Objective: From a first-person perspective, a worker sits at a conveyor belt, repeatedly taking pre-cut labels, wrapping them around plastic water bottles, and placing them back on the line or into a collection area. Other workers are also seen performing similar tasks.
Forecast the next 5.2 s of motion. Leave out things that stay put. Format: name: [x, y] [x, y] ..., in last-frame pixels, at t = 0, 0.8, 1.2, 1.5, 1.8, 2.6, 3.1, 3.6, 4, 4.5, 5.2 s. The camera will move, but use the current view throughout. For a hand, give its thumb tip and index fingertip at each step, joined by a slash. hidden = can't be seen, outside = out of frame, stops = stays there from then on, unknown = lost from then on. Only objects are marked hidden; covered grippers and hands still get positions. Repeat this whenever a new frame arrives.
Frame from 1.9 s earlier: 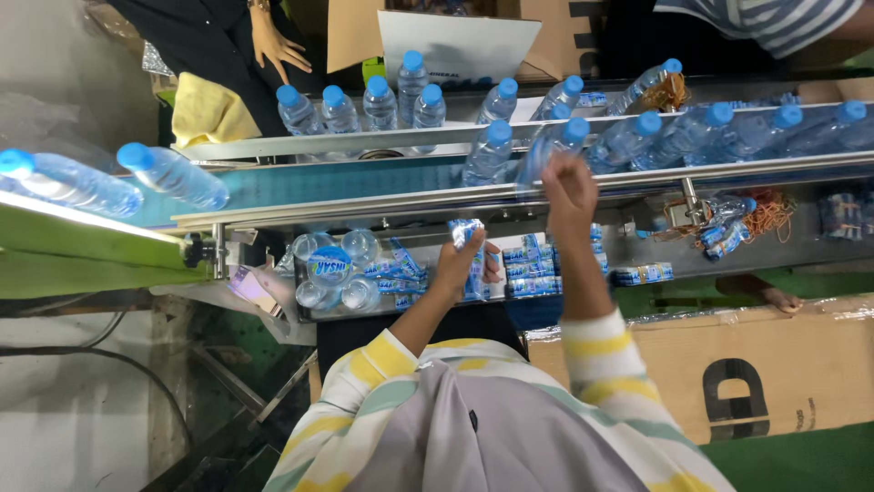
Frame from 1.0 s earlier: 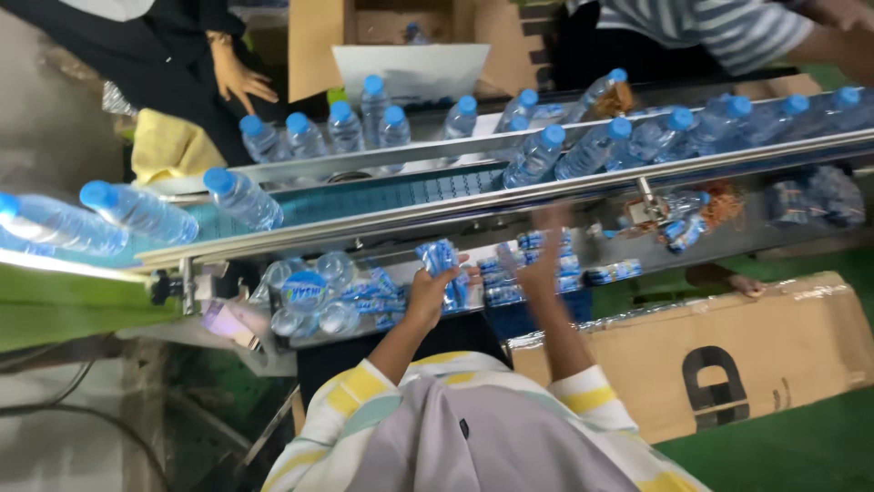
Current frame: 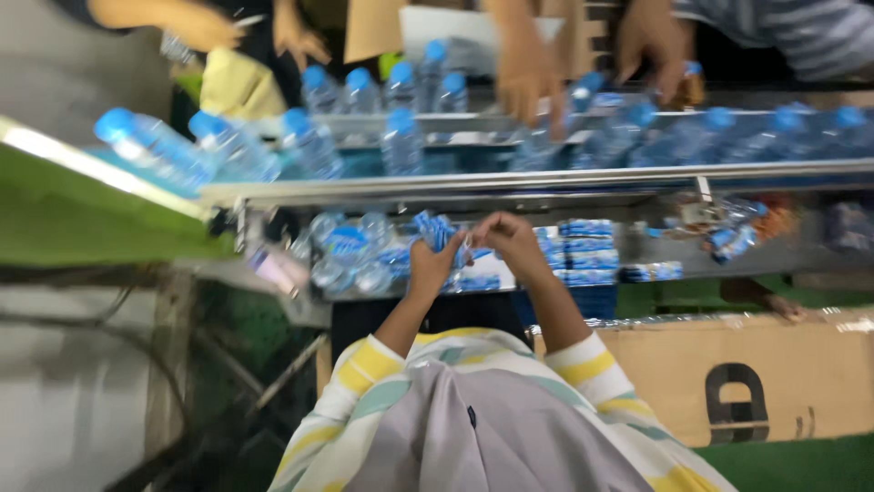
bundle of blue labels: [438, 238] [430, 247] [437, 234] [437, 226] [428, 224] [448, 232] [461, 235] [478, 235] [494, 224] [538, 217] [568, 223]
blue sleeve label: [467, 246] [500, 117] hidden hidden hidden hidden hidden hidden hidden hidden hidden
blue sleeve label: hidden hidden hidden [469, 222] [465, 203] [599, 117] [627, 124] [695, 125] [724, 116] hidden hidden
left hand: [464, 233]/[449, 256] [442, 233]/[457, 251] [455, 225]/[455, 227] [467, 221]/[450, 238] [467, 219]/[457, 221] [462, 224]/[479, 234] [473, 251]/[489, 238] [494, 241]/[506, 227] [516, 231]/[517, 218] [565, 219]/[564, 224] [590, 209]/[588, 231]
right hand: [472, 233]/[473, 232] [481, 120]/[495, 121] [500, 156]/[580, 108] [474, 218]/[480, 212] [472, 208]/[476, 194] [590, 122]/[595, 121] [622, 129]/[638, 123] [669, 130]/[695, 132] [696, 122]/[750, 94] [706, 134]/[828, 96] [693, 153]/[707, 153]

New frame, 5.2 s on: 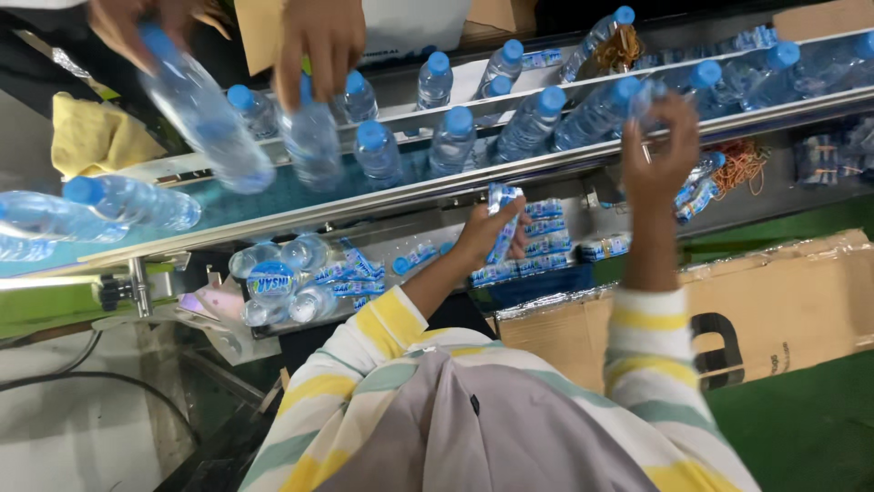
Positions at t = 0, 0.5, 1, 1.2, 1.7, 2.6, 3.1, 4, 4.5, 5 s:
bundle of blue labels: [504, 217] [473, 209] [458, 217] [464, 224] [454, 209] [387, 241] [409, 237] [404, 237] [395, 229] [382, 242]
blue sleeve label: hidden hidden [527, 144] [529, 112] hidden hidden hidden hidden hidden hidden
blue sleeve label: hidden hidden hidden hidden hidden [447, 119] [495, 103] hidden hidden hidden
left hand: [523, 200]/[527, 221] [494, 208]/[500, 202] [475, 201]/[486, 219] [477, 218]/[489, 227] [474, 203]/[475, 211] [403, 224]/[418, 240] [428, 222]/[441, 238] [421, 218]/[435, 234] [408, 222]/[422, 216] [390, 222]/[416, 238]
right hand: [626, 122]/[640, 121] [629, 97]/[729, 61] [531, 154]/[539, 154] [514, 106]/[526, 106] [538, 132]/[610, 70] [452, 107]/[448, 119] [483, 110]/[493, 110] [472, 157]/[478, 164] [459, 150]/[518, 98] [429, 158]/[437, 163]

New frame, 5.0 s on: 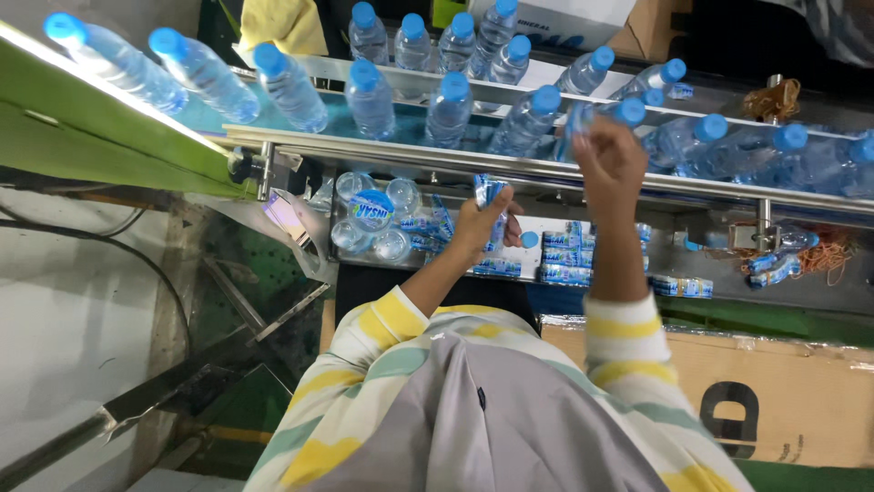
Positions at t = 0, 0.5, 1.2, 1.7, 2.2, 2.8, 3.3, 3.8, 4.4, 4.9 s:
bundle of blue labels: [490, 208] [487, 198] [490, 208] [502, 204] [495, 206] [504, 216] [510, 209] [506, 209] [491, 217] [473, 205]
blue sleeve label: hidden hidden hidden hidden [614, 167] [690, 136] hidden hidden hidden hidden
left hand: [510, 191]/[520, 215] [512, 199]/[511, 197] [507, 202]/[516, 218] [526, 204]/[530, 203] [517, 189]/[527, 213] [528, 201]/[535, 224] [537, 211]/[542, 211] [539, 202]/[534, 218] [512, 205]/[518, 224] [506, 194]/[499, 210]
right hand: [575, 142]/[583, 149] [556, 158]/[622, 117] [578, 112]/[604, 92] [609, 142]/[692, 100] [613, 152]/[607, 155] [671, 129]/[699, 104] [724, 140]/[810, 121] [545, 211]/[557, 208] [598, 132]/[667, 87] [528, 188]/[533, 184]

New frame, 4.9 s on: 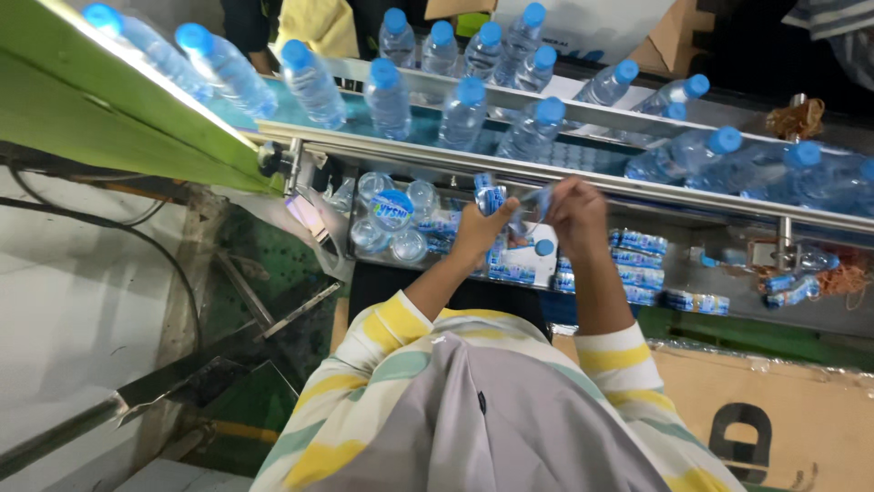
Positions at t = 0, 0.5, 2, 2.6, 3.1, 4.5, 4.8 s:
left hand: [524, 198]/[516, 215] [505, 210]/[513, 206] [507, 201]/[518, 221] [519, 201]/[513, 205] [498, 202]/[510, 213] [524, 207]/[532, 222] [513, 215]/[520, 206]
right hand: [546, 193]/[552, 190] [571, 140]/[624, 98] [564, 175]/[577, 170] [559, 169]/[611, 148] [576, 113]/[584, 105] [592, 126]/[596, 123] [577, 141]/[630, 95]

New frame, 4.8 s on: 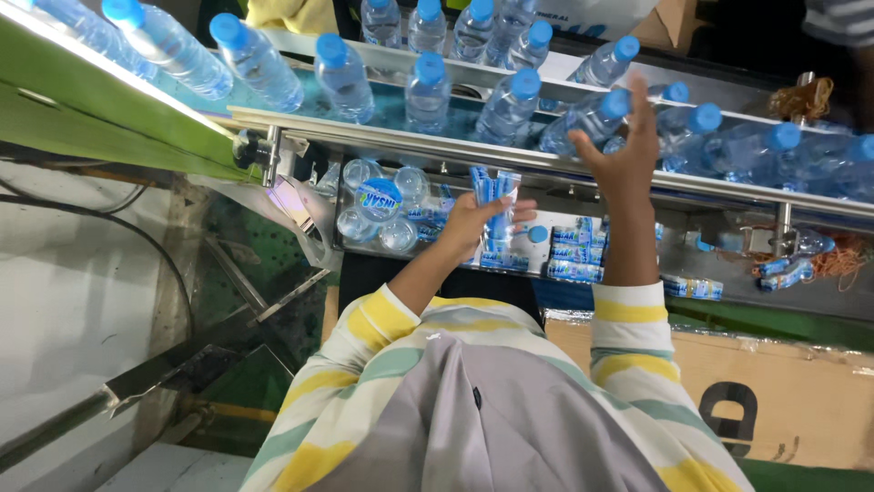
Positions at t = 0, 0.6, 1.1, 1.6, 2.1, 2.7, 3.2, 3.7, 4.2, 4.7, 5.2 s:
bundle of blue labels: [494, 202] [481, 210] [486, 203] [479, 211] [487, 212] [505, 208] [502, 206] [521, 217] [541, 227] [553, 243] [555, 243]
blue sleeve label: hidden hidden hidden [565, 91] [616, 103] hidden hidden hidden hidden hidden hidden
left hand: [507, 204]/[514, 195] [497, 180]/[512, 205] [513, 191]/[514, 191] [502, 184]/[510, 210] [505, 198]/[518, 219] [525, 203]/[536, 198] [525, 199]/[529, 207] [546, 213]/[553, 219] [566, 224]/[566, 235] [581, 235]/[568, 236] [585, 242]/[578, 246]
right hand: [574, 126]/[632, 77] [568, 127]/[573, 128] [537, 142]/[603, 88] [572, 109]/[580, 109] [592, 98]/[596, 99] [647, 115]/[738, 96] [724, 124]/[828, 136] [728, 136]/[843, 142] [794, 146]/outside [847, 145]/outside outside

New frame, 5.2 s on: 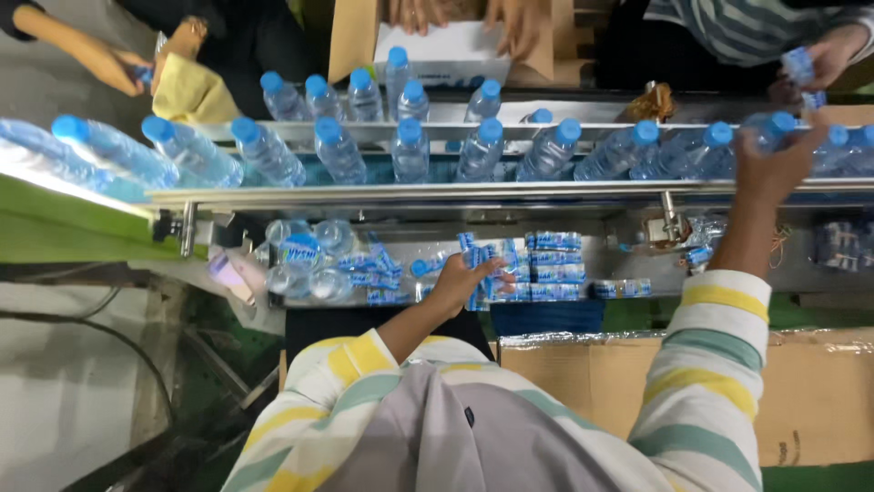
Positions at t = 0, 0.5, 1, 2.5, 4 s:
bundle of blue labels: [477, 262] [505, 251] [502, 239] [511, 232] [510, 220]
left hand: [501, 256]/[500, 262] [528, 251]/[531, 263] [529, 241]/[507, 250] [535, 214]/[535, 236] [530, 213]/[517, 227]
right hand: [746, 124]/[818, 111] [762, 157]/[859, 127] [772, 167]/[813, 159] [622, 151]/[627, 152] [574, 156]/[661, 110]

